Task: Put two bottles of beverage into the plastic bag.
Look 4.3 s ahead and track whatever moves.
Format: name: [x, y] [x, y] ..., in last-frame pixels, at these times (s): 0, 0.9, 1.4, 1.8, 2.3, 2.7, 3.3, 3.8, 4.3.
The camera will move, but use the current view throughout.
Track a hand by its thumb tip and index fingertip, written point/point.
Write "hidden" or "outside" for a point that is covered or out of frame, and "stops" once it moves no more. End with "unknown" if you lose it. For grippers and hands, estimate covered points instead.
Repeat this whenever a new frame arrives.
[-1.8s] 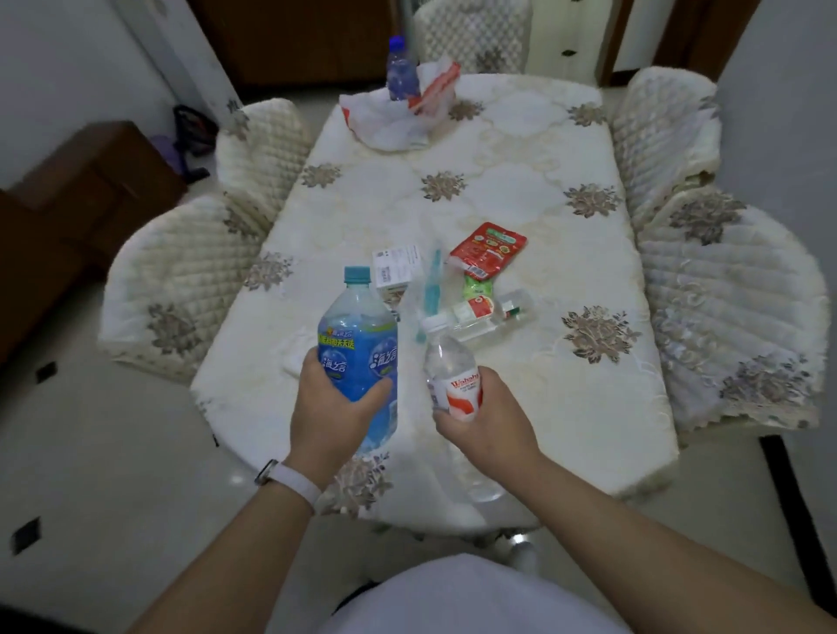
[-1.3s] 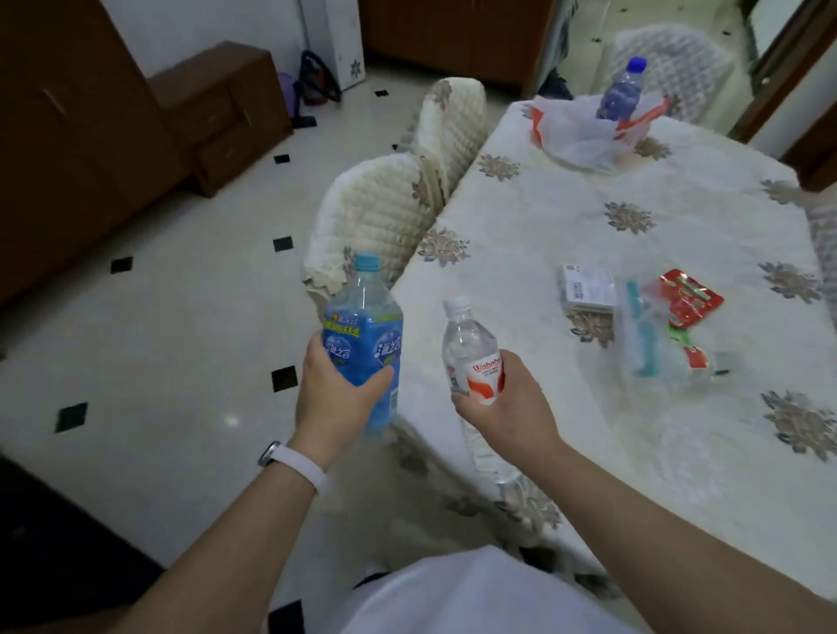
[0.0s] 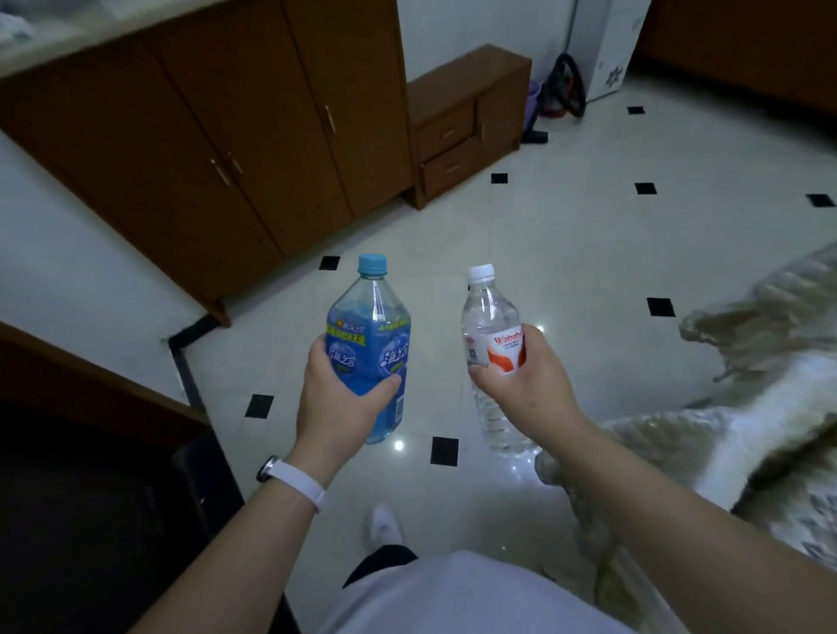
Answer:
blue drink bottle with teal cap: [369, 348] [425, 149] [570, 66] [630, 47] outside [810, 6] outside outside outside
clear water bottle with red and white label: [497, 356] [496, 180] [647, 102] [697, 83] [763, 21] outside outside outside outside
left hand: [398, 379]/[347, 332] [435, 171]/[418, 142] [574, 89]/[563, 64] [631, 64]/[625, 44] [704, 18]/outside [795, 27]/outside outside outside outside
right hand: [474, 369]/[495, 344] [480, 186]/[499, 174] [627, 106]/[653, 97] [676, 86]/[703, 79] [743, 25]/[773, 17] [834, 43]/outside outside outside outside

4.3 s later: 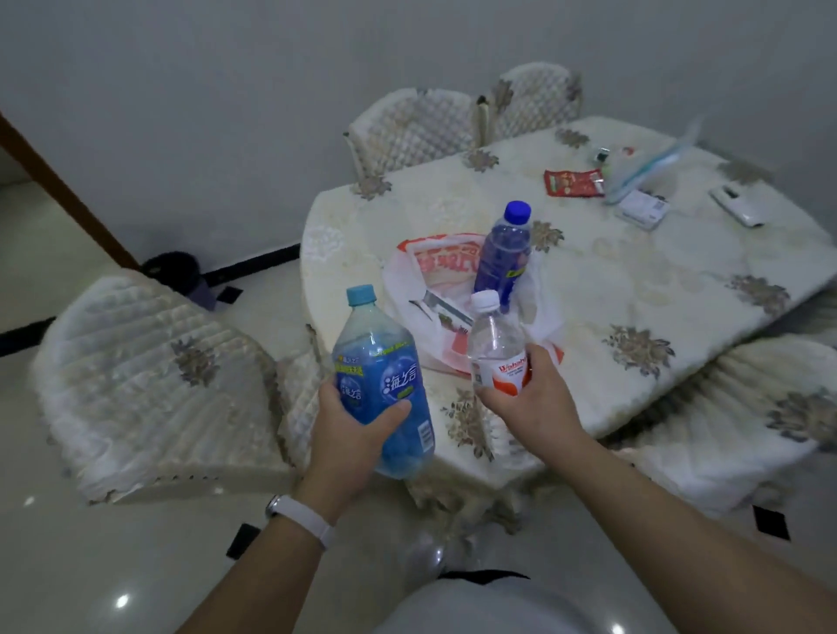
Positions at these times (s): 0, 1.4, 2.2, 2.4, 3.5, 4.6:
blue drink bottle with teal cap: [382, 384] [454, 246] [451, 256] stops
clear water bottle with red and white label: [501, 373] [540, 269] [540, 283] [534, 289] [520, 284] [581, 272]
left hand: [403, 407]/[363, 368] [466, 265]/[440, 236] [445, 277]/[439, 242] [439, 289]/[437, 269] [538, 297]/[535, 269] [570, 316]/[570, 285]
right hand: [476, 389]/[505, 347] [510, 278]/[549, 269] [510, 291]/[547, 278] [504, 296]/[543, 287] [568, 327]/[568, 340] [630, 355]/[635, 352]

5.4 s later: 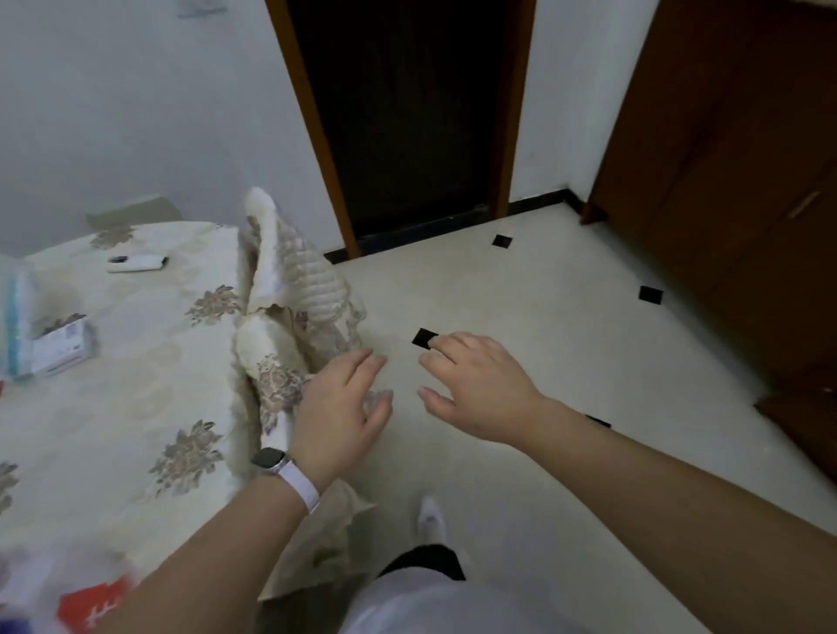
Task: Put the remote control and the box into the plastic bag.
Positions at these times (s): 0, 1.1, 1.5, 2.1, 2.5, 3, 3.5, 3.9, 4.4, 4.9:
left hand: [385, 390]/[377, 361] [417, 161]/[412, 150] [403, 106]/[396, 102] [305, 101]/[297, 96] [226, 106]/[216, 103] [147, 134]/[133, 136] [86, 141]/[68, 147] [55, 185]/[41, 199] [60, 224]/[56, 245] [101, 246]/[119, 269]
right hand: [426, 390]/[436, 370] [443, 151]/[446, 146] [422, 95]/[419, 93] [317, 87]/[310, 84] [240, 89]/[234, 89] [159, 119]/[149, 123] [88, 123]/[75, 133] [40, 160]/[26, 175] [2, 202]/outside outside

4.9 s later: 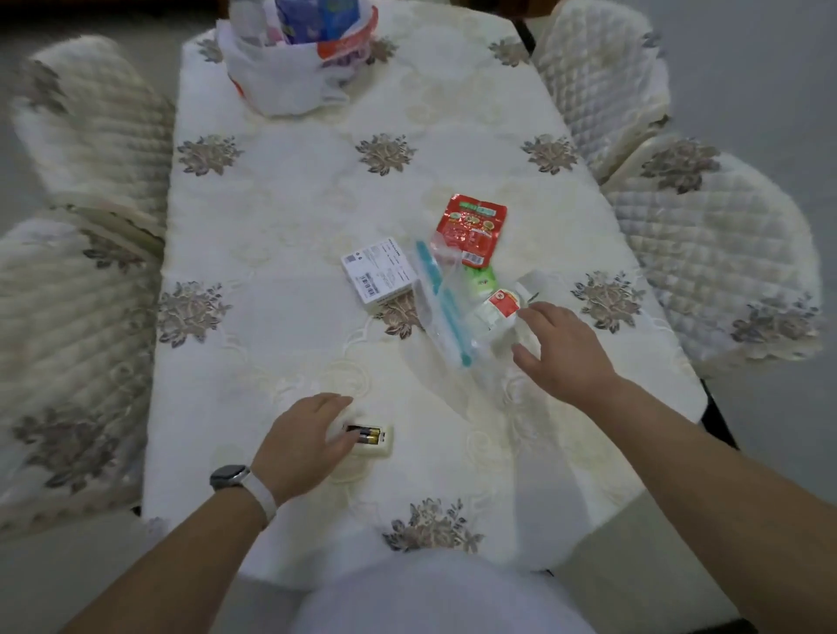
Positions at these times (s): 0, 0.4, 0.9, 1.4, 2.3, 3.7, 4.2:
white remote control: [351, 437] [340, 439] [346, 460] [243, 546] outside outside outside
clear box-shaped container with label: [501, 309] [491, 318] [487, 360] [392, 460] outside outside outside
left hand: [354, 433]/[345, 408] [346, 466]/[330, 428] [365, 462]/[339, 456] [251, 547]/[222, 538] outside outside outside
right hand: [518, 351]/[524, 318] [493, 350]/[479, 303] [500, 383]/[496, 342] [400, 504]/[409, 441] outside outside outside

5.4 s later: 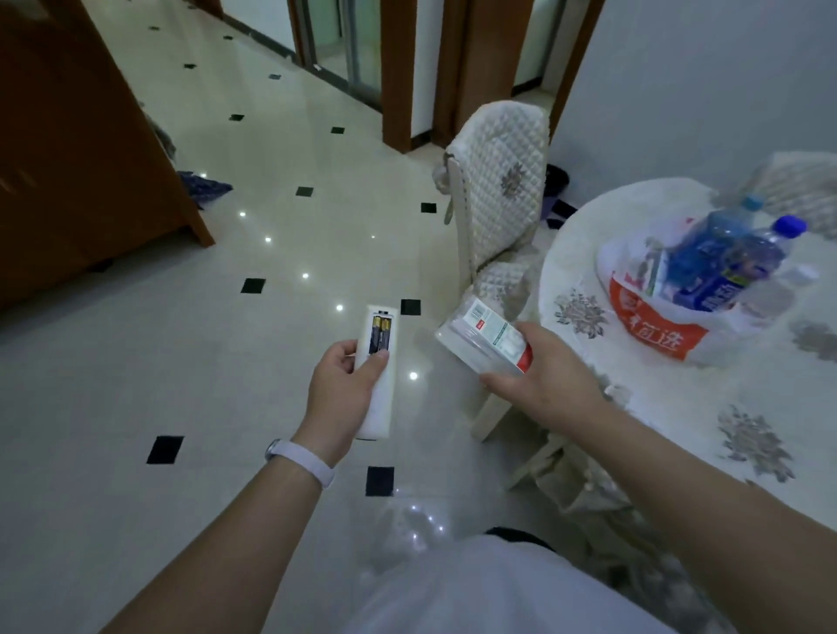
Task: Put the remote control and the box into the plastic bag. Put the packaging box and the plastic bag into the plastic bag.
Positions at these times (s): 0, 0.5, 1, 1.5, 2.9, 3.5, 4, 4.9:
white remote control: [375, 373] [458, 275] [590, 230] [657, 243] [665, 273] [667, 271] [667, 271] hidden
clear box-shaped container with label: [487, 340] [549, 254] [679, 239] [712, 273] [711, 295] [707, 288] [707, 288] hidden
left hand: [382, 348]/[373, 343] [474, 253]/[468, 251] [610, 214]/[607, 213] [677, 232]/[681, 228] [658, 258]/[678, 271] [643, 254]/[663, 259] [643, 325]/[672, 334] outside
right hand: [479, 373]/[503, 336] [535, 274]/[557, 265] [657, 248]/[686, 250] [686, 274]/[718, 287] [684, 283]/[700, 285] [653, 279]/[665, 285] [649, 344]/[669, 368] outside

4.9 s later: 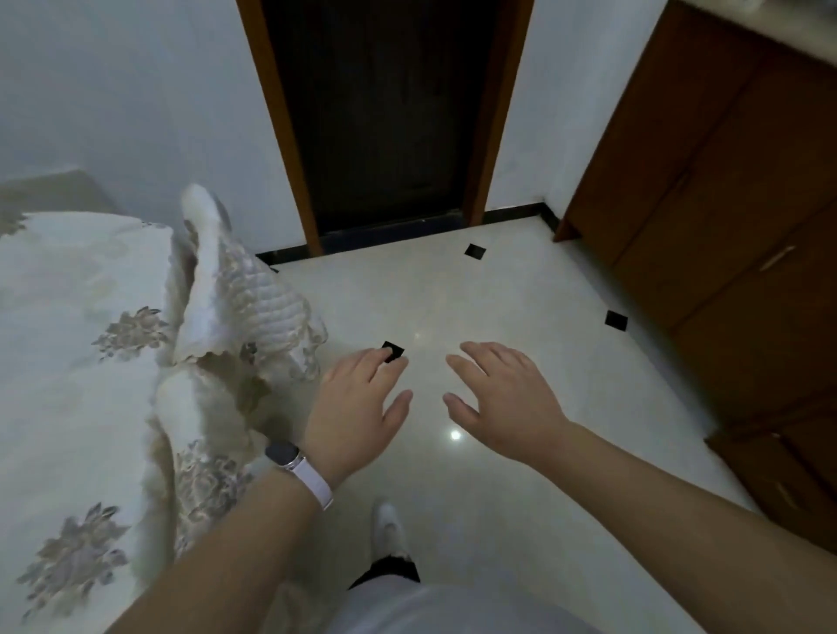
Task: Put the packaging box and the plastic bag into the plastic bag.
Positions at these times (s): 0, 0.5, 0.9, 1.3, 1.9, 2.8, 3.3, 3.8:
left hand: [403, 391]/[397, 362] [401, 250]/[400, 229] [425, 171]/[419, 159] [399, 127]/[389, 120] [268, 88]/[258, 77] [134, 45]/[116, 43] [45, 66]/[24, 65] outside
right hand: [453, 397]/[460, 366] [437, 254]/[442, 235] [454, 168]/[453, 161] [429, 122]/[424, 121] [290, 75]/[287, 74] [154, 32]/[142, 36] [58, 47]/[40, 49] outside

